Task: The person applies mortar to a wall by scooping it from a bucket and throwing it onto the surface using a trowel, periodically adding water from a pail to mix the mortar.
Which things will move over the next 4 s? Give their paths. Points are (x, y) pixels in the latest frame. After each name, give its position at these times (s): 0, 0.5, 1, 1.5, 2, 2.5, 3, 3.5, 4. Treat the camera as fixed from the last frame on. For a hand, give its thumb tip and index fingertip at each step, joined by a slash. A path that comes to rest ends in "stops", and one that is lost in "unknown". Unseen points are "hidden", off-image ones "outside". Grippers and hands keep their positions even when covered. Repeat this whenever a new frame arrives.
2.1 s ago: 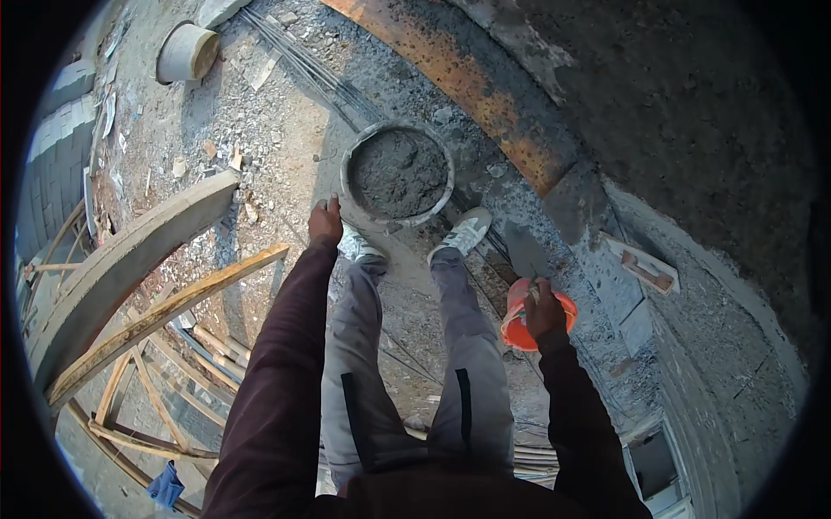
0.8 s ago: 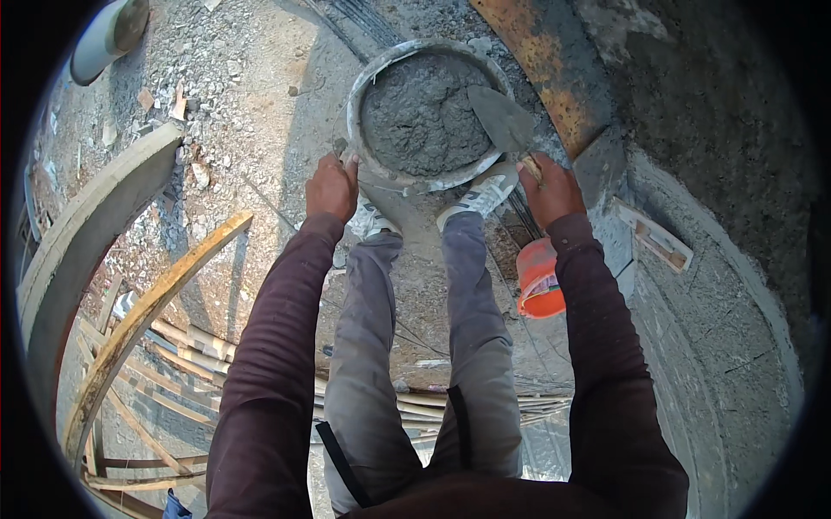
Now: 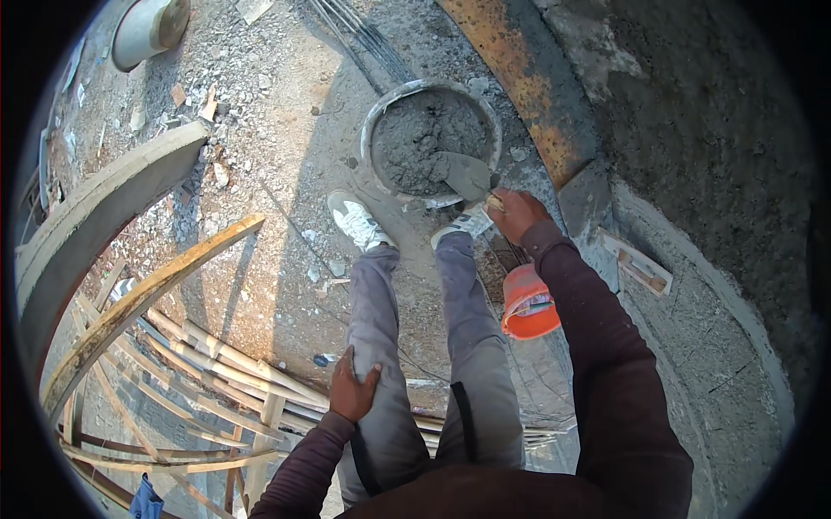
steel trowel with wooden handle: (475, 183) (446, 163) (492, 202) (493, 149) (497, 188) (447, 183) (492, 184) (434, 190) (511, 184)
left hand: (378, 368)/(350, 346) (393, 356)/(362, 340) (385, 349)/(360, 335) (375, 346)/(353, 333) (379, 346)/(358, 334) (365, 346)/(346, 336) (358, 349)/(341, 335) (354, 344)/(339, 331) (347, 342)/(336, 330)
right hand: (488, 206)/(495, 195) (449, 157)/(439, 173) (485, 216)/(482, 225) (498, 181)/(497, 190) (502, 208)/(508, 206) (461, 195)/(449, 213) (492, 207)/(504, 206) (457, 200)/(438, 223) (516, 204)/(528, 204)

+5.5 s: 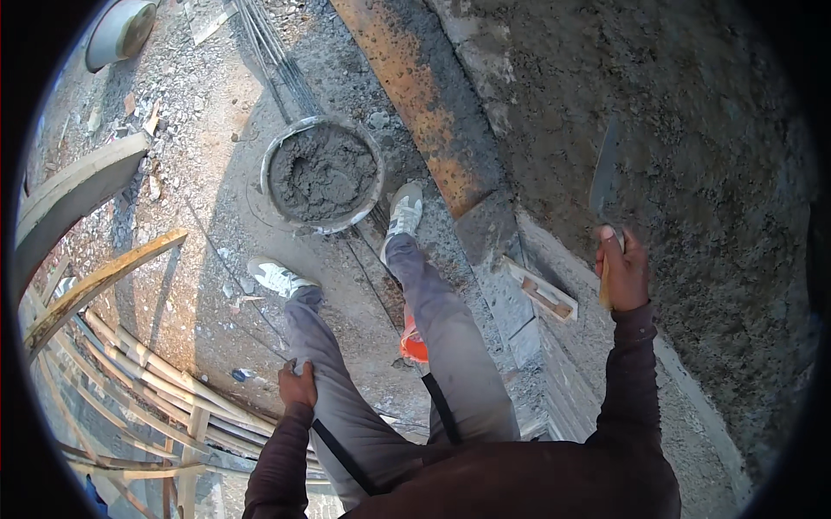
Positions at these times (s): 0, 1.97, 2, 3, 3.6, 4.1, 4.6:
steel trowel with wooden handle: (602, 197) (452, 182) (427, 180) (363, 177) (342, 211) (544, 130) (397, 171)
left hand: (309, 362)/(294, 360) (296, 362)/(284, 360) (294, 363)/(283, 360) (264, 366)/(260, 363) (287, 363)/(282, 359) (288, 340)/(282, 339) (283, 366)/(275, 363)
right hand: (604, 228)/(599, 241) (474, 212)/(483, 209) (449, 210)/(461, 205) (376, 191)/(387, 189) (364, 244)/(375, 221) (546, 153)/(546, 166) (419, 195)/(429, 185)

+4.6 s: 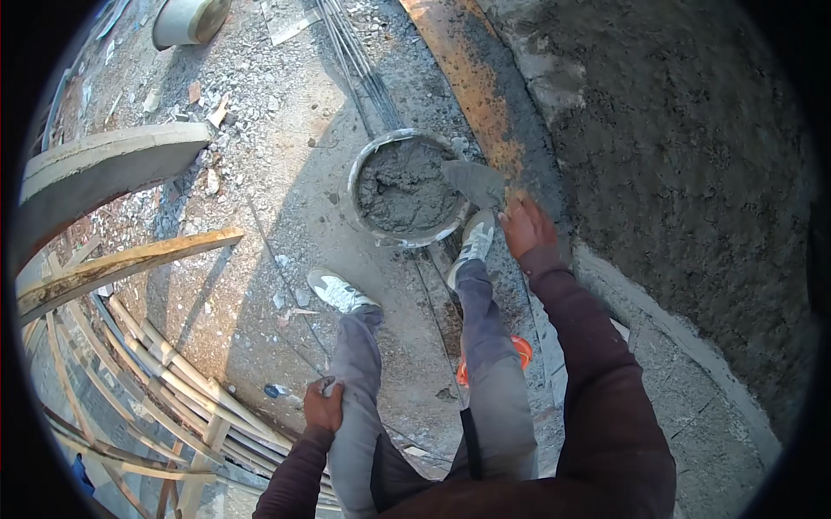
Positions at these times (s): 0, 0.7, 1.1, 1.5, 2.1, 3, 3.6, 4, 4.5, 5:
steel trowel with wooden handle: (484, 191) (428, 215) (503, 165) (606, 177) (423, 222) (454, 219) (650, 161) (456, 166) (432, 221) (409, 168)
left hand: (341, 385)/(330, 381) (336, 383)/(330, 380) (357, 369)/(347, 368) (361, 377)/(349, 376) (319, 385)/(317, 381) (383, 383)/(366, 381) (357, 380)/(344, 379) (334, 385)/(328, 380) (331, 385)/(328, 381) (353, 373)/(345, 372)
right hand: (505, 215)/(514, 207) (451, 241)/(461, 229) (529, 180)/(521, 195) (614, 213)/(610, 207) (425, 228)/(438, 225) (483, 246)/(489, 227) (649, 179)/(641, 183) (468, 190)/(476, 183) (449, 242)/(460, 233) (453, 182)/(457, 173)

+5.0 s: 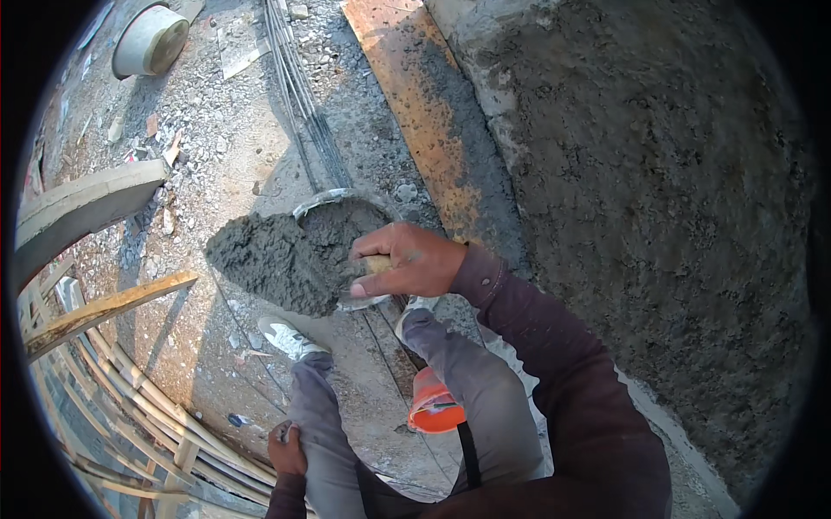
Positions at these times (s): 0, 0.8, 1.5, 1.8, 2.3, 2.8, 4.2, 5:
steel trowel with wooden handle: (314, 265) (393, 213) (379, 266) (359, 280) (316, 317) (584, 222) (444, 243) (480, 452)
left hand: (296, 428)/(291, 425) (291, 435)/(287, 429) (263, 436)/(264, 430) (266, 436)/(268, 432) (300, 437)/(295, 434) (316, 432)/(309, 431) (285, 429)/(283, 426) (200, 374)/(202, 359)
right hand: (360, 281)/(370, 264) (408, 248)/(412, 238) (386, 287)/(402, 276) (360, 299)/(375, 295) (369, 330)/(379, 308) (592, 248)/(579, 254) (465, 256)/(462, 267) (458, 458)/(460, 458)

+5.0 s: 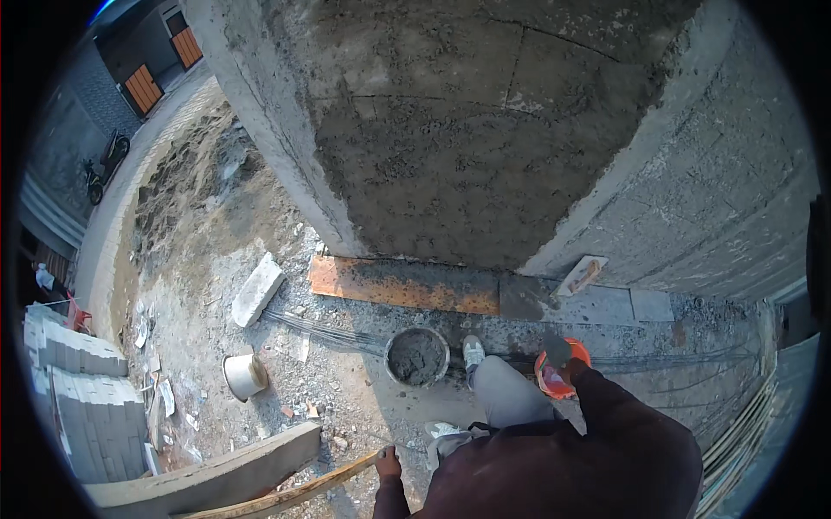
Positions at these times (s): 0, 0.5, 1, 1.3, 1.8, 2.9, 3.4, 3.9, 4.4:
steel trowel with wooden handle: (560, 356) (499, 397) (437, 369) (421, 365) (400, 376) (401, 383) stops
clear plastic water scoop: hidden (552, 375) (552, 375) (552, 375) (552, 375) (551, 368) (565, 367) (476, 372) (421, 372)
left hand: (394, 447)/(392, 444) (333, 421)/(332, 419) (353, 420)/(342, 413) (354, 414)/(345, 406) (348, 415)/(342, 409) (390, 454)/(370, 441) (398, 452)/(379, 442) (387, 449)/(373, 445) (383, 449)/(371, 445)
right hand: (553, 371)/(563, 372) (489, 410)/(495, 415) (440, 385)/(447, 384) (417, 380)/(424, 377) (398, 378)/(392, 385) (552, 366)/(552, 372) (562, 376)/(566, 378) (477, 386)/(486, 384) (422, 389)/(431, 385)

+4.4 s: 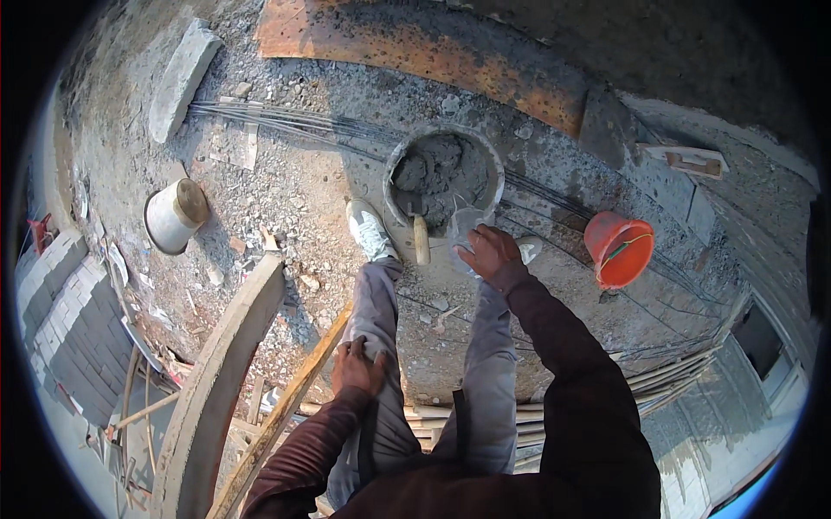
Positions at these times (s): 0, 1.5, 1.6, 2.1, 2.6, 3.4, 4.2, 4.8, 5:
steel trowel with wooden handle: (417, 224) (425, 220) (411, 219) (456, 171) (486, 171) (442, 205) (429, 159) (434, 164) (438, 192)
left hand: (382, 356)/(362, 340) (455, 366)/(430, 358) (449, 369)/(425, 361) (450, 370)/(425, 360) (464, 366)/(439, 357) (444, 365)/(425, 359) (467, 364)/(444, 357) (460, 367)/(439, 358) (458, 367)/(437, 359)
right hand: (458, 252)/(473, 243) (423, 216)/(437, 222) (401, 216)/(422, 216) (494, 190)/(495, 175) (513, 188)/(509, 173) (470, 204)/(450, 214) (454, 191)/(454, 181) (449, 183)/(450, 179) (458, 214)/(457, 202)

